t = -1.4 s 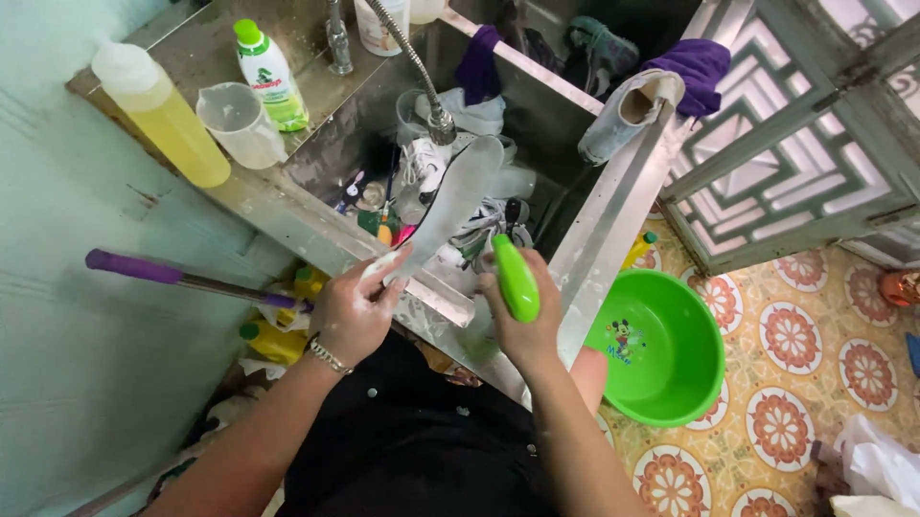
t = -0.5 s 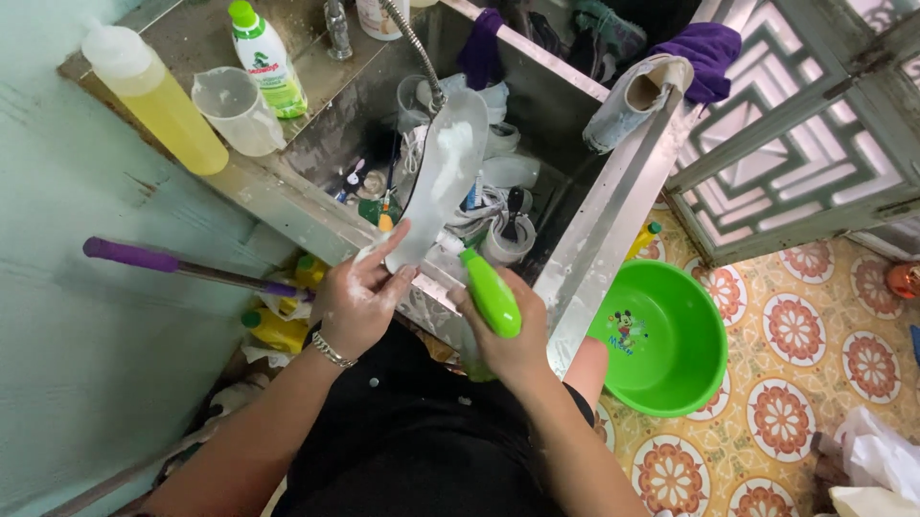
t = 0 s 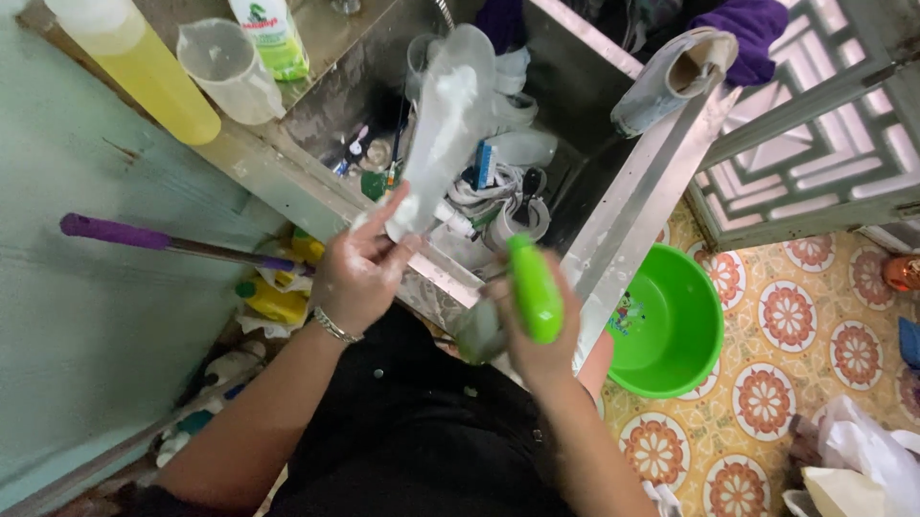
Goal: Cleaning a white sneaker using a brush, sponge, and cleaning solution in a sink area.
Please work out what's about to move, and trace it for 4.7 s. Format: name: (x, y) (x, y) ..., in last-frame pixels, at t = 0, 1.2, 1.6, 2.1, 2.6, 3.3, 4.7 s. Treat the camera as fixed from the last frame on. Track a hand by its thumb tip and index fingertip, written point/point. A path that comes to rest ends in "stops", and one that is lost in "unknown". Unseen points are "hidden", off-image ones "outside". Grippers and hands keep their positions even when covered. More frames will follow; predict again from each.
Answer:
white shoe insole: (444, 132) (331, 96) (323, 90) (556, 280) (560, 282) stops
spray bottle with green trigger: (515, 304) (456, 252) stops
pink scrub brush: hidden (410, 229) (462, 191) (635, 260) (586, 290) (578, 280) (598, 256)
left hand: (409, 243)/(398, 189) (335, 175)/(328, 147) (331, 179)/(319, 150) (506, 335)/(509, 296) (529, 352)/(533, 315) (540, 333)/(533, 324) (541, 338)/(527, 335)
right hand: (488, 281)/(507, 262) (399, 236)/(415, 228) (466, 202)/(464, 183) (614, 276)/(662, 233) (579, 310)/(590, 270) (576, 298)/(587, 271) (583, 286)/(597, 270)

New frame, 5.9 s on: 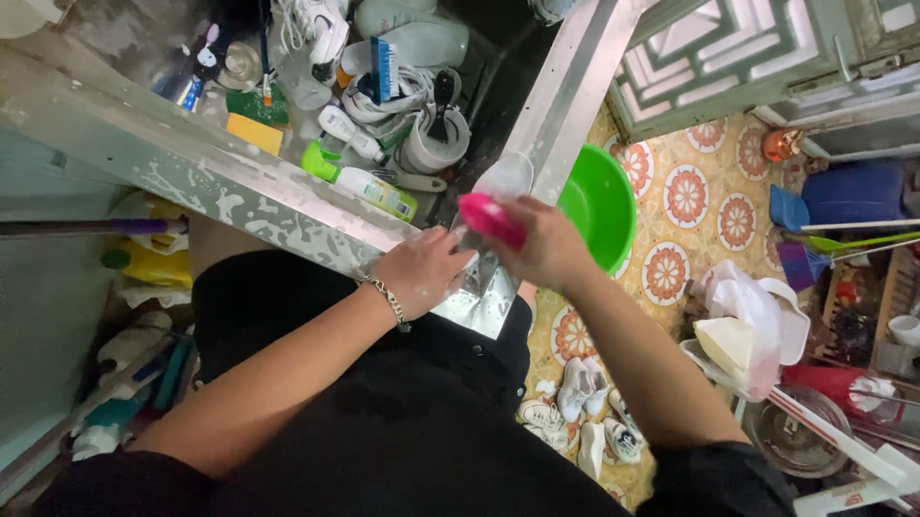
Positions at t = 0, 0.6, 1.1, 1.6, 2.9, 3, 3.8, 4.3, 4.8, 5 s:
pink scrub brush: (493, 220) (528, 198) (514, 212) (522, 194) (543, 174) (506, 207) (534, 182) (537, 179) (551, 181) (530, 204)
left hand: (468, 274)/(456, 271) (468, 271)/(456, 268) (472, 261)/(457, 266) (480, 264)/(458, 264) (453, 255)/(453, 257) stops
right hand: (493, 239)/(504, 219) (520, 230)/(529, 209) (518, 225)/(513, 199) (529, 218)/(528, 190) (522, 211)/(537, 194) (508, 225)/(518, 203) (526, 213)/(522, 184) (519, 216)/(526, 190) (535, 214)/(537, 195) (517, 232)/(517, 209)

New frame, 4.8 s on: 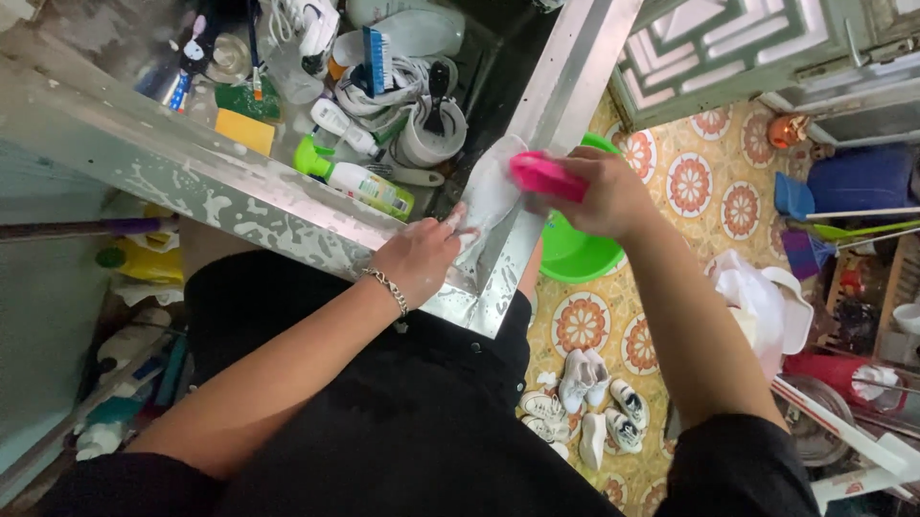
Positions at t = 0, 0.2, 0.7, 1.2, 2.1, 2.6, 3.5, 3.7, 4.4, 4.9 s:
white shoe insole: (486, 198) (485, 196) (488, 191) (482, 172) (482, 179) (481, 184) (483, 198) stops
pink scrub brush: (548, 177) (526, 200) (512, 217) (501, 196) (513, 195) (479, 205) (499, 185) (483, 194) (539, 158) (527, 173)
left hand: (446, 252)/(443, 259) (448, 254)/(442, 261) (447, 251)/(440, 261) (452, 246)/(455, 242) (453, 239)/(452, 239) (447, 252)/(444, 260) stops
right hand: (531, 210)/(534, 191) (513, 230)/(513, 206) (508, 233)/(499, 208) (510, 217)/(517, 194) (507, 224)/(519, 205) (486, 221)/(497, 203) (493, 209)/(500, 185) (500, 209)/(509, 194) (519, 196)/(532, 178) (514, 208)/(526, 192)

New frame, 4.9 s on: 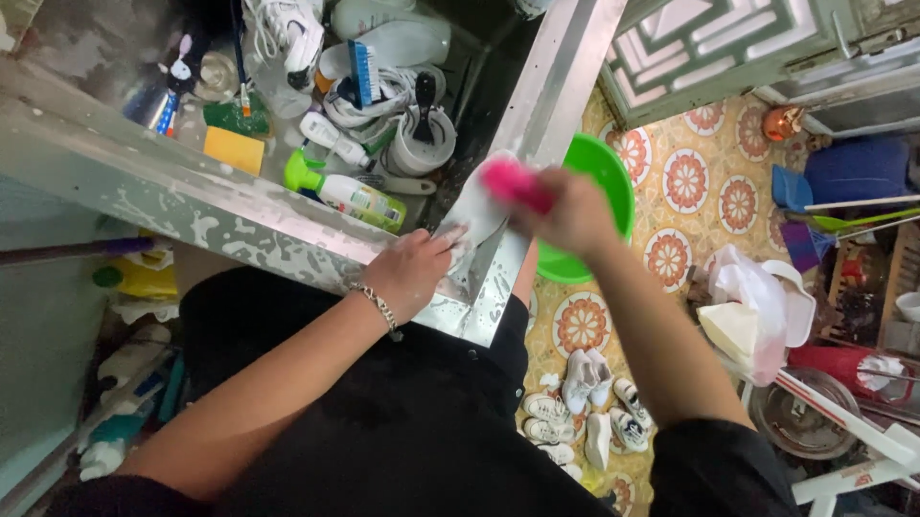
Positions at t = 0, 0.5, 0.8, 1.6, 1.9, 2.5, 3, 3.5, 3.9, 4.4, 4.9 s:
white shoe insole: (476, 211) (473, 210) (474, 210) (415, 152) (400, 107) (486, 11) (504, 6) (516, 5) stops
pink scrub brush: (516, 185) (491, 212) (503, 197) (456, 172) (426, 133) (478, 60) (487, 52) (499, 52) stops
left hand: (443, 267)/(440, 275) (440, 267)/(435, 276) (442, 269)/(437, 274) (408, 206)/(413, 191) (371, 165)/(369, 136) outside outside outside outside outside outside/(357, 1)
right hand: (504, 220)/(516, 203) (492, 234)/(499, 206) (500, 228)/(508, 206) (461, 182)/(457, 160) (430, 127)/(423, 116) (461, 72)/(472, 55) (471, 66)/(488, 37) (483, 63)/(502, 33) (483, 63)/(502, 33) (489, 67)/(509, 39) (490, 69)/(508, 41)

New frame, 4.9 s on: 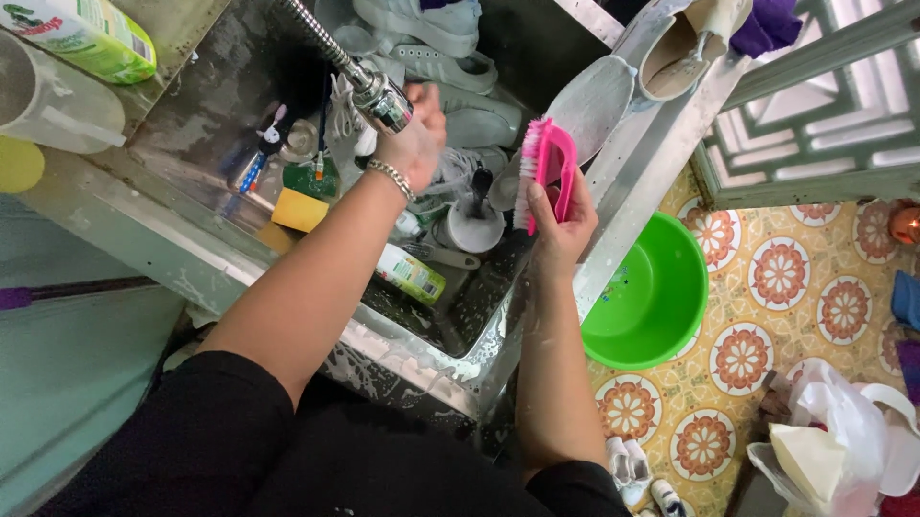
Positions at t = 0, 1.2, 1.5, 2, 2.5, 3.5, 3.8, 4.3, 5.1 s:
white shoe insole: (572, 129) (563, 127) (497, 168) (343, 292) (348, 327) (369, 303) (361, 301) stops
pink scrub brush: (546, 174) (545, 176) (512, 203) (423, 288) (369, 332) (370, 369) (390, 360) (383, 369) (391, 369)
left hand: (435, 85)/(419, 99) (298, 27)/outside (309, 127)/(303, 112) (310, 277)/(288, 260) (332, 373)/(333, 322) (360, 373)/(343, 313) (356, 367)/(337, 308) (357, 362)/(339, 306) (359, 360)/(342, 301)
right hand: (534, 186)/(560, 156) (533, 187)/(557, 156) (518, 216)/(510, 191) (423, 314)/(420, 279) (349, 358)/(371, 329) (356, 387)/(380, 382) (362, 389)/(387, 378) (362, 393)/(384, 380) (359, 398)/(382, 386)

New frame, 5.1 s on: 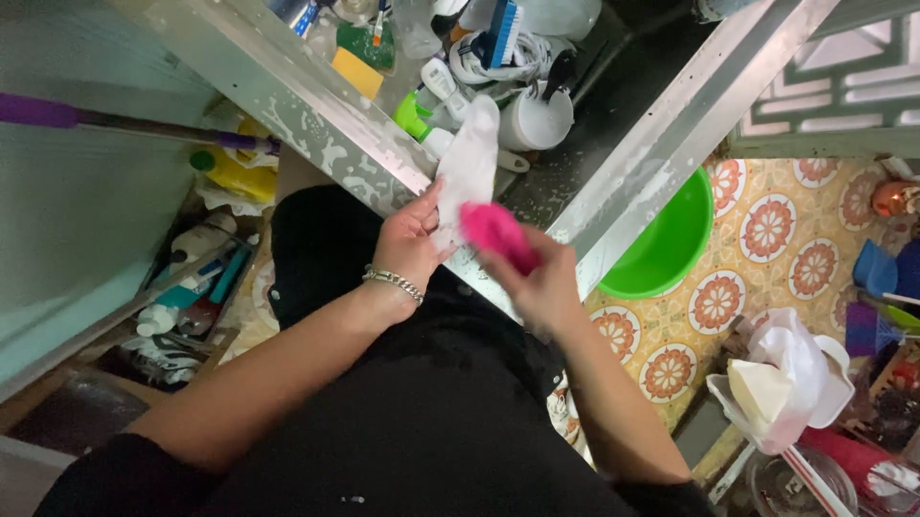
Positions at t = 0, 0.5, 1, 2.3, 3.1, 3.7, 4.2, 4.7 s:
white shoe insole: (466, 172) (465, 197) (451, 211) (449, 212) (447, 212) (454, 216) (415, 182) (419, 165)
pink scrub brush: (499, 237) (479, 237) (470, 236) (464, 218) (462, 225) (514, 180) (536, 149) (557, 119)
left hand: (458, 229)/(443, 168) (432, 242)/(432, 191) (417, 261)/(424, 216) (416, 268)/(419, 219) (419, 266)/(419, 220) (415, 260)/(415, 213) (367, 249)/(364, 194) (442, 141)/(452, 90)
right hand: (467, 261)/(485, 254) (459, 251)/(477, 247) (461, 250)/(483, 243) (462, 229)/(477, 224) (460, 244)/(476, 232) (504, 205)/(524, 195) (523, 130)/(537, 122) (534, 144)/(554, 141)

